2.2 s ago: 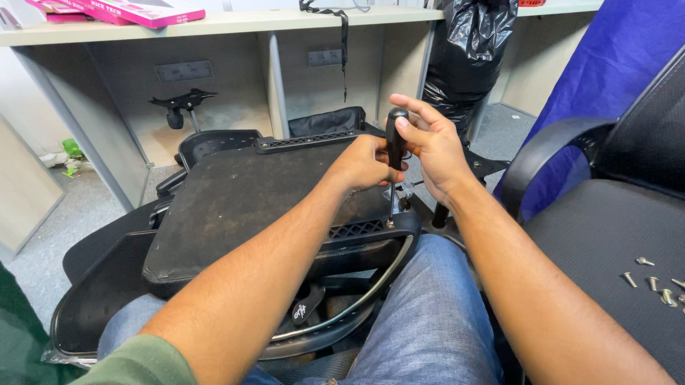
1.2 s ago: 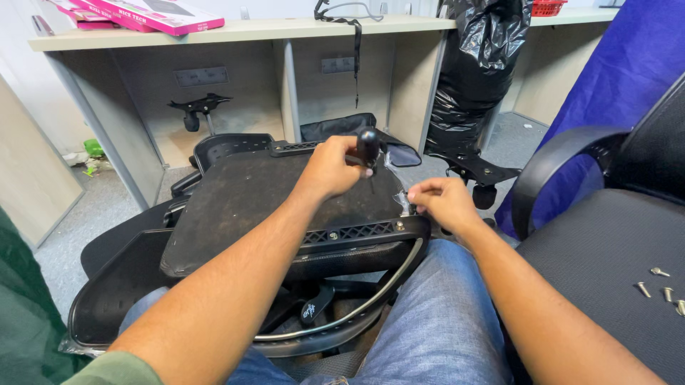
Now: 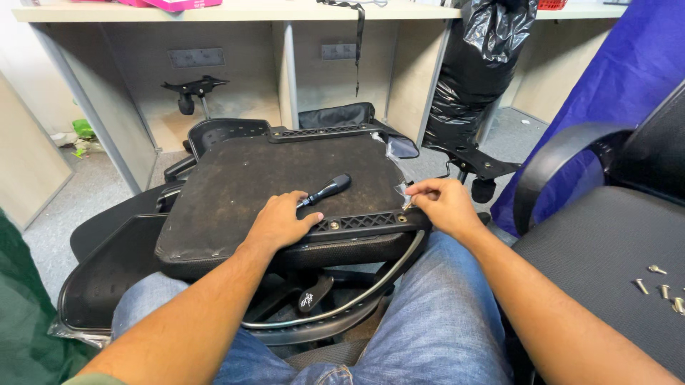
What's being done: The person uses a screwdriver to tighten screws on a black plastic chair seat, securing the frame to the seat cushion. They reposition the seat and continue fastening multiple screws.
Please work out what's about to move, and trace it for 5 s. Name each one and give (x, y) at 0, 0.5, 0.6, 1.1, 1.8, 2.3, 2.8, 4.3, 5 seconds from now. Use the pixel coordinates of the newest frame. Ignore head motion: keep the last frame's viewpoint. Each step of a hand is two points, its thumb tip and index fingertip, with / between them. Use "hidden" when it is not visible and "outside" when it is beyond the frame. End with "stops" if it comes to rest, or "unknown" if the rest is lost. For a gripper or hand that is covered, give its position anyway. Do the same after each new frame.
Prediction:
black-handled screwdriver: (321, 194) (356, 208) (358, 209) (323, 218) (331, 214) (353, 208) (310, 207) (316, 200) (333, 193)
black chair seat with armrest frames: (284, 195) (285, 197) (289, 194) (274, 192) (294, 184) (286, 193) (281, 190) (272, 161) (268, 151)
small metal screw: (407, 204) (479, 193) (491, 194) (594, 242) (668, 285) hidden hidden hidden hidden
left hand: (318, 218)/(305, 196) (335, 219)/(330, 206) (339, 217)/(335, 206) (390, 211)/(391, 206) (391, 210)/(394, 206) (348, 217)/(338, 208) (303, 211)/(302, 207) (317, 199)/(320, 205) (335, 195)/(338, 198)
right hand: (416, 199)/(410, 193) (485, 199)/(484, 190) (495, 200)/(496, 193) (595, 243)/(596, 236) (680, 289)/(680, 280) (552, 201)/(550, 196) (359, 239)/(354, 219) (350, 191)/(348, 191) (336, 182)/(341, 168)

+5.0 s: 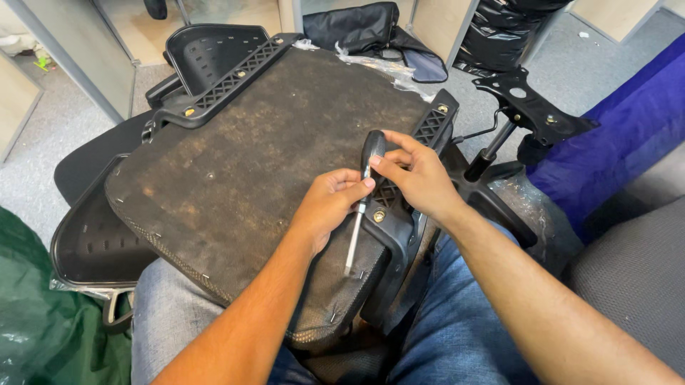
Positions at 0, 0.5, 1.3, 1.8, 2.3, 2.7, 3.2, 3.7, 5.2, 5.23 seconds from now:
black-handled screwdriver: (367, 176) (411, 124) (410, 140) (416, 144) (423, 150) (435, 151) (434, 154) (441, 169) (416, 147) (416, 148)
left hand: (371, 183)/(373, 184) (409, 136)/(424, 130) (408, 164)/(419, 139) (409, 174)/(419, 145) (414, 182)/(413, 152) (384, 228)/(394, 182) (410, 274)/(395, 177) (379, 263)/(374, 182) (439, 294)/(393, 278) (437, 292)/(390, 285)
right hand: (373, 163)/(378, 136) (405, 115)/(431, 47) (401, 127)/(429, 80) (428, 132)/(425, 81) (424, 130)/(428, 90) (449, 138)/(445, 104) (461, 111)/(456, 105) (503, 105)/(471, 137) (463, 83)/(439, 102) (463, 83)/(438, 102)

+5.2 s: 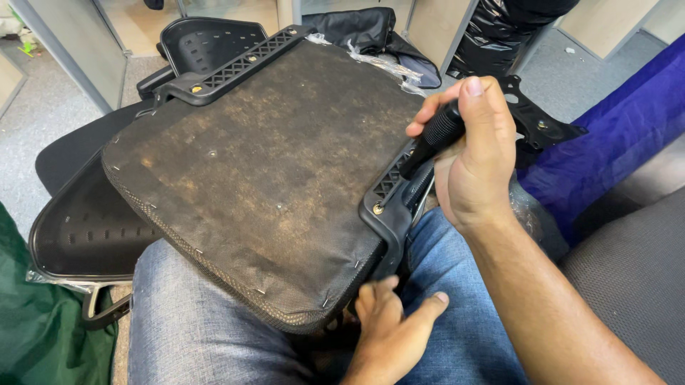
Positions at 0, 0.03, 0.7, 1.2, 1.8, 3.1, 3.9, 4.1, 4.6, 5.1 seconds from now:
black-handled screwdriver: (426, 145) (426, 146) (439, 143) (437, 151) (431, 131) (429, 136) stops
black chair seat with armrest frames: (273, 160) (273, 160) (272, 158) (271, 163) (273, 162) (275, 161) (273, 164) (271, 163) (278, 173) (278, 173)
small metal screw: (377, 210) (377, 210) (372, 204) (371, 207) (372, 205) (378, 204) (376, 208) (375, 208) (385, 211) (388, 219)
left hand: (439, 296)/(390, 280) (436, 294)/(386, 286) (346, 266)/(354, 269) (347, 264)/(362, 268) (347, 254)/(373, 266) (349, 252)/(378, 255) (348, 258)/(368, 267) (351, 262)/(359, 270) (410, 322)/(391, 321) (430, 151)/(452, 116)
right hand: (479, 82)/(452, 100) (479, 81)/(451, 100) (517, 88)/(459, 103) (520, 93)/(454, 117) (493, 55)/(453, 73) (432, 99)/(452, 65) (438, 109)/(445, 75) (472, 99)/(457, 68) (469, 99)/(453, 68) (469, 95)/(450, 80)

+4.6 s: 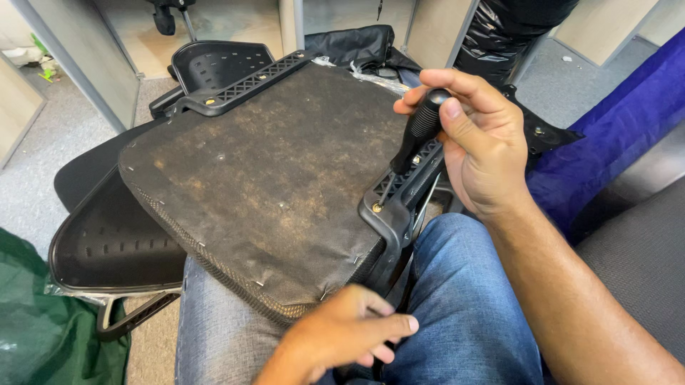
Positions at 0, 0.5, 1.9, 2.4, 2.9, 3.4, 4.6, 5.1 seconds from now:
left hand: (408, 316)/(391, 319) (416, 153)/(436, 121) (418, 147)/(416, 112) (424, 146)/(414, 116) (420, 150)/(419, 120) (419, 146)/(421, 109) (418, 155)/(405, 124) (388, 224)/(396, 190)
right hand: (445, 104)/(430, 78) (447, 101)/(430, 88) (425, 97)/(426, 65) (430, 91)/(433, 63) (446, 83)/(428, 59) (450, 76)/(430, 58) (415, 102)/(419, 70) (419, 115)/(403, 81)

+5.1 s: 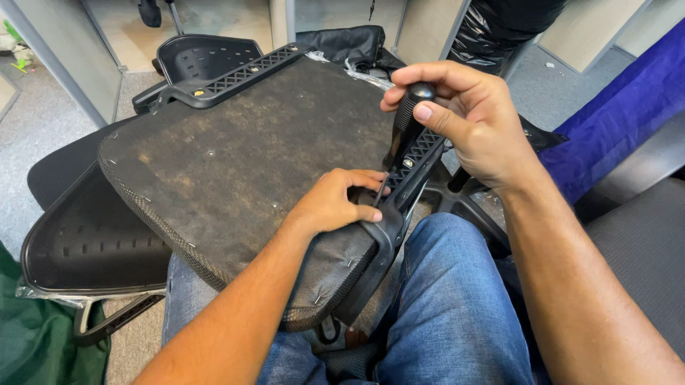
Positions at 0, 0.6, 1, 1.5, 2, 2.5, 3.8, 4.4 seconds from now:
black-handled screwdriver: (402, 137) (412, 135) (418, 135) (412, 127) stops
left hand: (380, 220)/(389, 187) (426, 133)/(423, 96) (429, 137)/(421, 105) (420, 135)/(414, 92) (410, 131)/(422, 104) (413, 132)/(419, 100) (419, 149)/(412, 114) (407, 124)/(417, 95)
right hand: (413, 111)/(399, 77) (431, 108)/(425, 61) (427, 100)/(430, 70) (427, 85)/(425, 59) (446, 74)/(436, 53) (445, 74)/(427, 52) (420, 86)/(419, 61) (448, 76)/(435, 56)

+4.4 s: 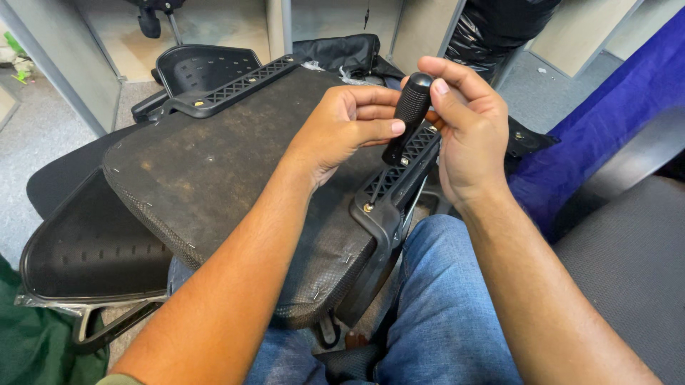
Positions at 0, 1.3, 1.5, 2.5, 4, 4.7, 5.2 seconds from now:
left hand: (400, 128)/(409, 101) (414, 137)/(407, 96) (410, 136)/(405, 97) (418, 131)/(393, 96) (398, 142)/(400, 111) (407, 144)/(409, 120) (403, 148)/(395, 127)
right hand: (437, 82)/(425, 64) (413, 77)/(412, 56) (430, 74)/(412, 63) (395, 83)/(405, 54) (400, 104)/(403, 54) (408, 97)/(414, 61) (391, 98)/(403, 59)

